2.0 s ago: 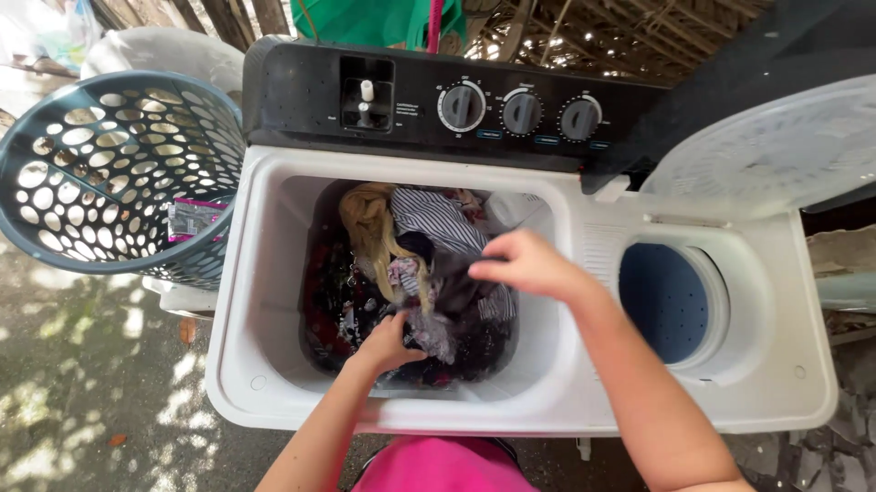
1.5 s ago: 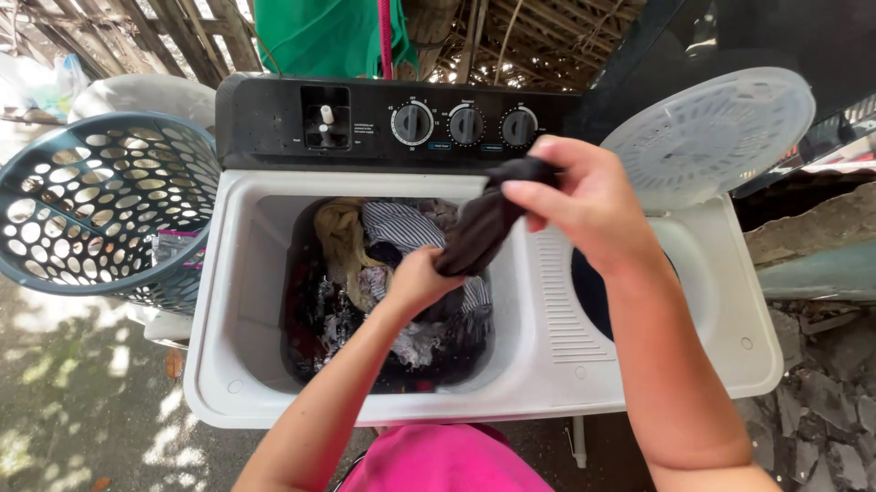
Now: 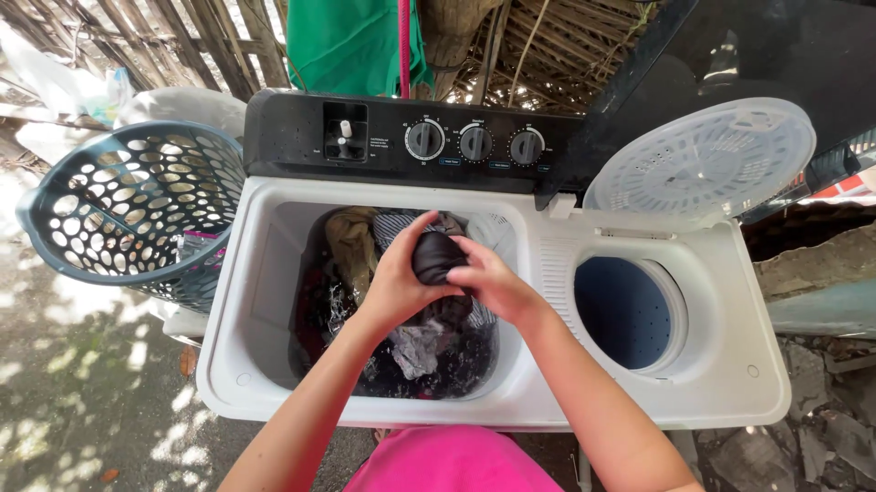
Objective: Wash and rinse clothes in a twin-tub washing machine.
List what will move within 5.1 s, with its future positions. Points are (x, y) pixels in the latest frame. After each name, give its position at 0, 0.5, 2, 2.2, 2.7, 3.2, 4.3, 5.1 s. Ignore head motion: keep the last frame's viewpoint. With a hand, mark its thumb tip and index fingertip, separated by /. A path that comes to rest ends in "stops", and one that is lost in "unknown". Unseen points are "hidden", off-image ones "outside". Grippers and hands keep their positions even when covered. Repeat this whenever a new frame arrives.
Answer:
black garment: (437, 258) (465, 284) (438, 286) (444, 278) (471, 240) (462, 176) (483, 235) (432, 312)
left hand: (463, 297)/(430, 210) (477, 291)/(462, 256) (423, 253)/(410, 254) (445, 256)/(425, 246) (428, 150)/(404, 144) (429, 69)/(463, 62) (423, 233)/(410, 213) (441, 290)/(446, 295)
right hand: (455, 272)/(440, 243) (457, 272)/(435, 272) (487, 275)/(473, 266) (459, 301)/(461, 268) (587, 279)/(583, 256) (430, 300)/(443, 241) (554, 204)/(516, 203) (432, 353)/(439, 344)

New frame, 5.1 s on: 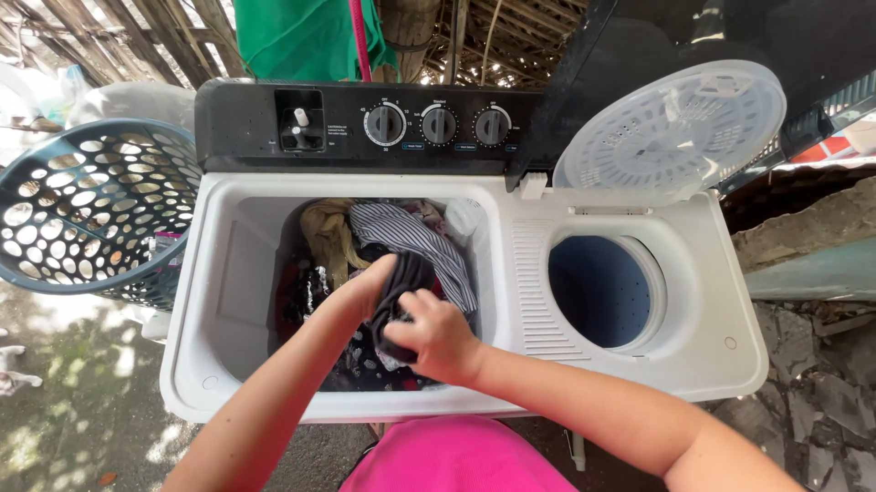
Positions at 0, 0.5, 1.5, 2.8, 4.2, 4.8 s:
black garment: (401, 301) (407, 301) (701, 258) (663, 263) hidden hidden
pale pink floral garment: (388, 346) (388, 346) (388, 346) (388, 346) (379, 346) (382, 292)
left hand: (416, 278)/(422, 282) (404, 264)/(414, 259) (670, 271)/(645, 248) (635, 223)/(638, 220) (352, 343)/(358, 334) (400, 321)/(401, 298)
right hand: (391, 343)/(396, 334) (407, 351)/(405, 330) (745, 229)/(735, 207) (731, 251)/(721, 234) (387, 362)/(409, 340) (395, 284)/(404, 283)

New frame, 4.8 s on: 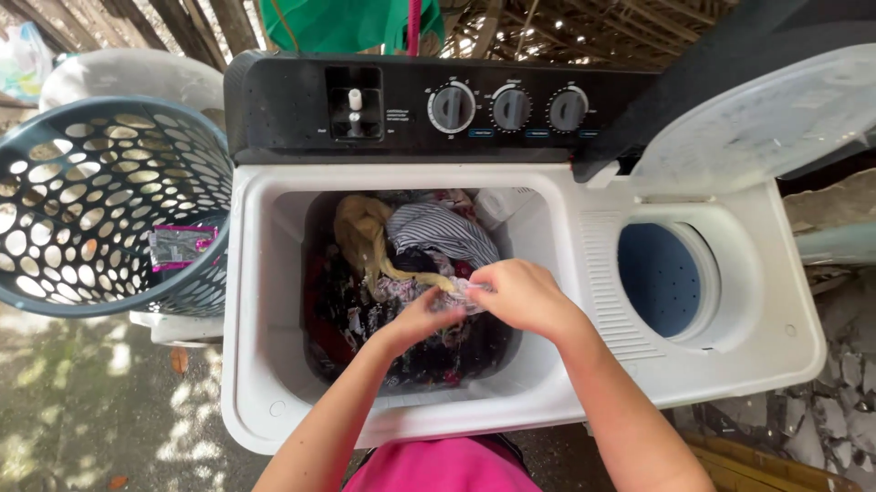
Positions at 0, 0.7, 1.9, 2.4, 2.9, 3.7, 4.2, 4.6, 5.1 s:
pale pink floral garment: (454, 298) (453, 315) (501, 275) (481, 271) (448, 263) (559, 275) (756, 242) (688, 257) (693, 259)
mustard yellow garment: (365, 239) (378, 254) (383, 260) stops
left hand: (458, 320)/(449, 292) (458, 273)/(453, 278) (469, 308)/(459, 284) (496, 255)/(459, 222) (426, 236)/(439, 240) (541, 270)/(531, 251) (739, 192)/(717, 202) (703, 187)/(733, 213) (645, 175)/(609, 176)
right hand: (472, 290)/(476, 287) (459, 303)/(454, 316) (541, 259)/(549, 269) (486, 236)/(458, 244) (458, 261)/(475, 265) (616, 264)/(611, 254) (854, 254)/(865, 229) (673, 290)/(684, 269) (849, 272)/(820, 262)

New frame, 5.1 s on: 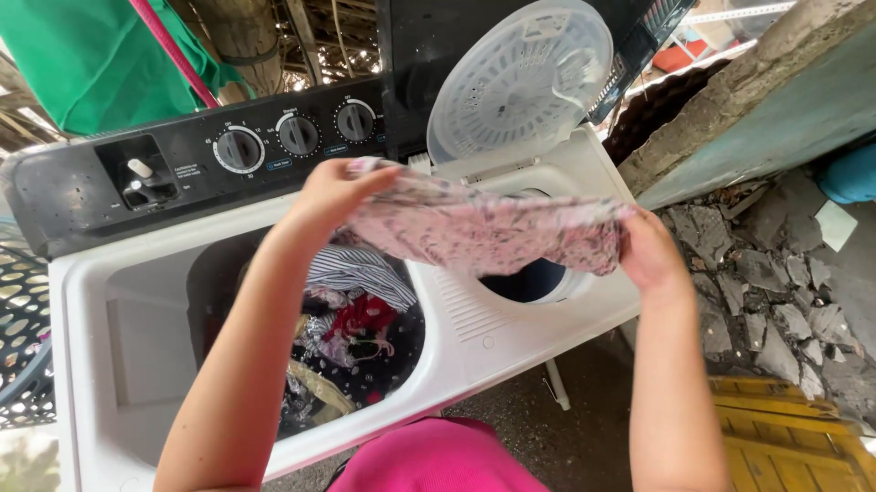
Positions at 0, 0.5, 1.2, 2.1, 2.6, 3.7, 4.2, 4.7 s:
pale pink floral garment: (486, 230) (550, 234) (537, 234) hidden hidden hidden hidden hidden
small pink-purple patterned garment: hidden hidden hidden (335, 352) (332, 357) (300, 308) (321, 306) (283, 325)
left hand: (395, 171)/(385, 180) (551, 206)/(545, 179) (483, 206)/(486, 203) (319, 306)/(322, 292) (309, 382)/(308, 379) (335, 340)/(327, 323) (286, 314)/(275, 299) (298, 308)/(300, 295)
right hand: (631, 202)/(610, 200) (624, 214)/(623, 196) (587, 212)/(588, 205) (403, 282)/(398, 279) (357, 359)/(354, 362) (272, 282)/(278, 291) (399, 288)/(409, 280) (284, 292)/(299, 295)

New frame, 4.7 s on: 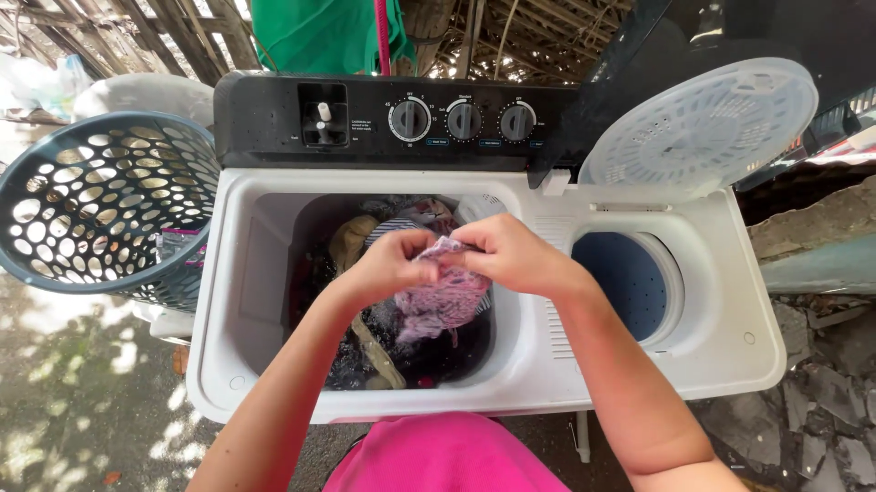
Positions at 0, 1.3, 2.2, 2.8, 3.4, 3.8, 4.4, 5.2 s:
small pink-purple patterned garment: (441, 290) (421, 271) (462, 252) (706, 215) (715, 251) (656, 280) (627, 277) hidden
left hand: (445, 278)/(441, 265) (412, 254)/(405, 256) (426, 248)/(407, 230) (558, 158)/(563, 150) (698, 206)/(692, 190) (639, 222)/(638, 222) (584, 303)/(590, 304) (363, 345)/(363, 338)
right hand: (446, 260)/(452, 267) (437, 262)/(445, 256) (512, 241)/(525, 246) outside/(864, 228) (790, 291)/(786, 278) (723, 258)/(721, 249) (643, 326)/(636, 322) (420, 330)/(412, 312)

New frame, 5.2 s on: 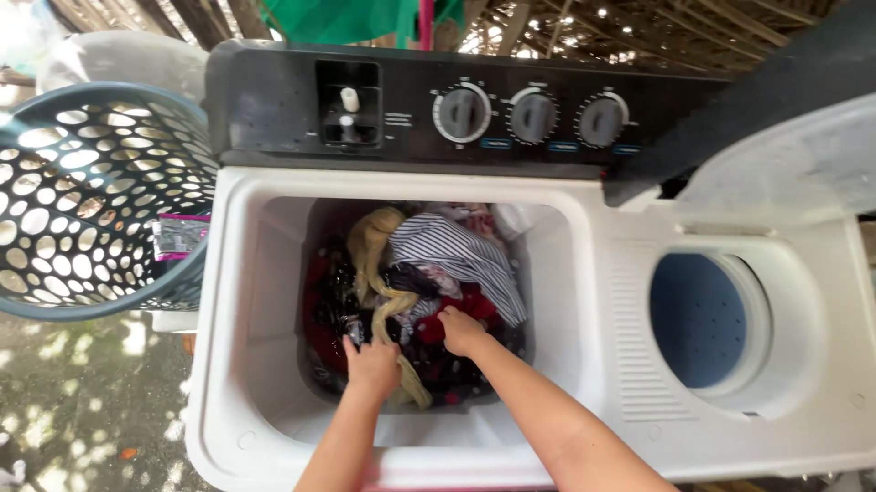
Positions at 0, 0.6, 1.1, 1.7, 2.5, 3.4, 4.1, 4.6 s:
red garment: (456, 312) (438, 337) (501, 309) (487, 319) (435, 314) (463, 306) (452, 316) (587, 261)
left hand: (390, 363)/(389, 353) (395, 372)/(392, 364) (486, 365)/(442, 272) (493, 315)/(488, 282) (405, 269)/(418, 270) (411, 289)/(420, 287) (389, 315)/(371, 291) (384, 289)/(336, 245)
right hand: (449, 338)/(440, 317) (449, 336)/(454, 322) (574, 306)/(558, 322) (539, 305)/(501, 333) (474, 312)/(474, 314) (516, 302)/(490, 300) (613, 330)/(627, 311) outside

